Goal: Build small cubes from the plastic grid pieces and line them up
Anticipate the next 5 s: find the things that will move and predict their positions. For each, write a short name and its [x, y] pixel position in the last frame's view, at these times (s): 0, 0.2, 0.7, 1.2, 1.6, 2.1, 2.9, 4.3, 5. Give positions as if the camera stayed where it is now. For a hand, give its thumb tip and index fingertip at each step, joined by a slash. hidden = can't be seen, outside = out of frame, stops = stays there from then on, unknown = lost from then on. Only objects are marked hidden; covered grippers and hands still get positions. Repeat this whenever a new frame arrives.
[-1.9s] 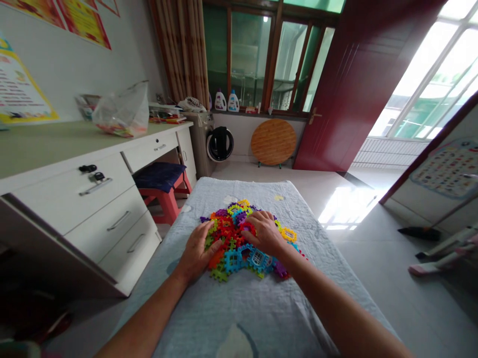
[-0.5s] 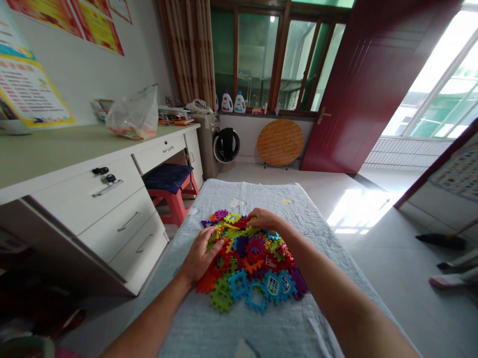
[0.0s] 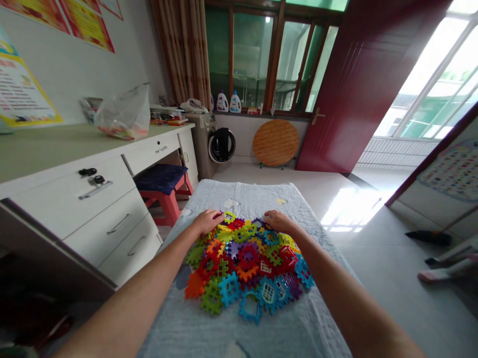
pile of colorful plastic grid pieces: [246, 264] [245, 265] [246, 270] [247, 270] [246, 270] [244, 271] [237, 269] stops
blue plastic grid piece: [303, 271] [303, 271] [303, 271] [303, 271] [303, 271] [303, 271] hidden [287, 243] [298, 251]
left hand: [224, 216]/[222, 216] [227, 226]/[225, 227] [237, 227]/[236, 220] [229, 239]/[228, 235] [222, 249]/[219, 241] [211, 245]/[208, 239] [210, 244]/[207, 235] [204, 240]/[205, 235] [200, 239]/[202, 234]
right hand: [265, 218]/[263, 218] [260, 229]/[255, 228] [278, 230]/[271, 227] [292, 232]/[285, 223] [293, 247]/[286, 242] [295, 259]/[291, 236] [273, 297]/[273, 248] [284, 246]/[276, 243] [259, 240]/[257, 233]

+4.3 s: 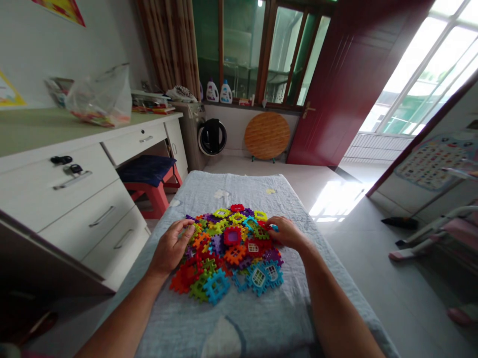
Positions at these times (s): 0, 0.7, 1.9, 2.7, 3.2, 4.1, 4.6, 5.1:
red plastic grid piece: [232, 236] [232, 236] [247, 234] [250, 234] [247, 233] [284, 206] [285, 207] [284, 196]
blue plastic grid piece: [274, 228] [284, 234] stops
right hand: [271, 231]/[264, 229] [248, 226]/[245, 220] [251, 220]/[248, 222] [251, 243]/[247, 223] [243, 242]/[246, 229] [281, 208]/[288, 204] [281, 209]/[288, 207] [281, 198]/[288, 196]

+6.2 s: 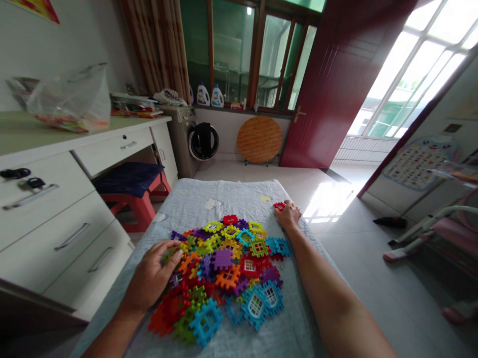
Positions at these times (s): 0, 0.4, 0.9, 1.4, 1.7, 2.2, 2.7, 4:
red plastic grid piece: hidden hidden hidden hidden hidden [256, 259] [259, 252] [260, 244]
right hand: [278, 208]/[285, 203] [257, 210]/[256, 204] [237, 222]/[231, 221] [262, 232]/[257, 230] [260, 255]/[255, 244] [249, 244]/[246, 229] [261, 253]/[256, 254] [264, 252]/[259, 253]

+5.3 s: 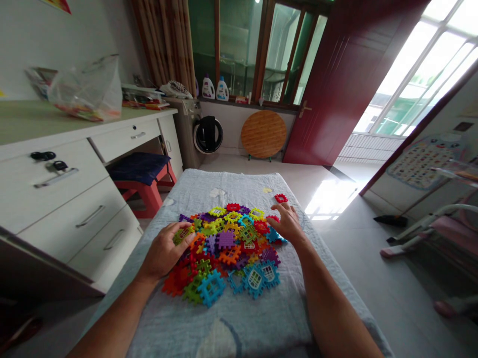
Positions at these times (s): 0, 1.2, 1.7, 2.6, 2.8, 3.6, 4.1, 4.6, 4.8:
red plastic grid piece: [261, 227] [274, 218] [273, 216] [284, 211] [282, 213] [281, 197] [280, 196] [286, 194] [285, 196]
right hand: [269, 219]/[270, 212] [281, 213]/[276, 212] [269, 221]/[276, 215] [281, 212]/[287, 207] [278, 218]/[284, 211] [281, 198]/[291, 192] [277, 200]/[285, 195] [283, 197]/[292, 193] [283, 199]/[292, 194]

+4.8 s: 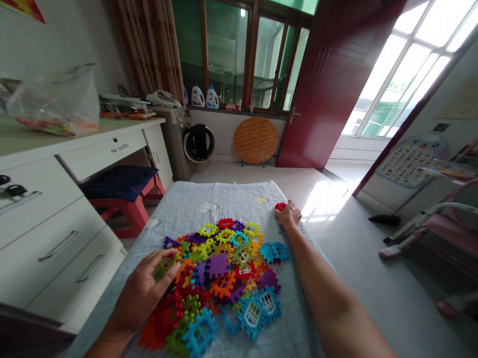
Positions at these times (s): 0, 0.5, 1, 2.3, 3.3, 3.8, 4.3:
blue plastic grid piece: [279, 253] [279, 253] [278, 251] [271, 241] [288, 232] [286, 236] [278, 217]
right hand: [279, 209]/[288, 203] [278, 208]/[288, 201] [280, 264]/[273, 247] [273, 243]/[273, 246] [289, 234]/[290, 221] [285, 242]/[284, 229] [277, 223]/[280, 213]

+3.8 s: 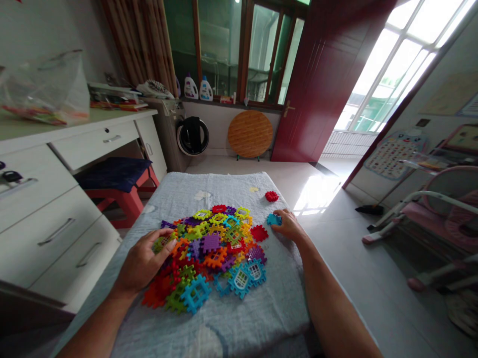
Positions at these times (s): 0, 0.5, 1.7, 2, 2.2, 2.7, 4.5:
blue plastic grid piece: [274, 220] [267, 204] [258, 201] stops
right hand: [274, 226]/[273, 214] [266, 208]/[269, 199] [263, 208]/[254, 198] [262, 205]/[255, 196] [262, 205]/[255, 196] [275, 205]/[265, 192] [277, 201]/[269, 190]

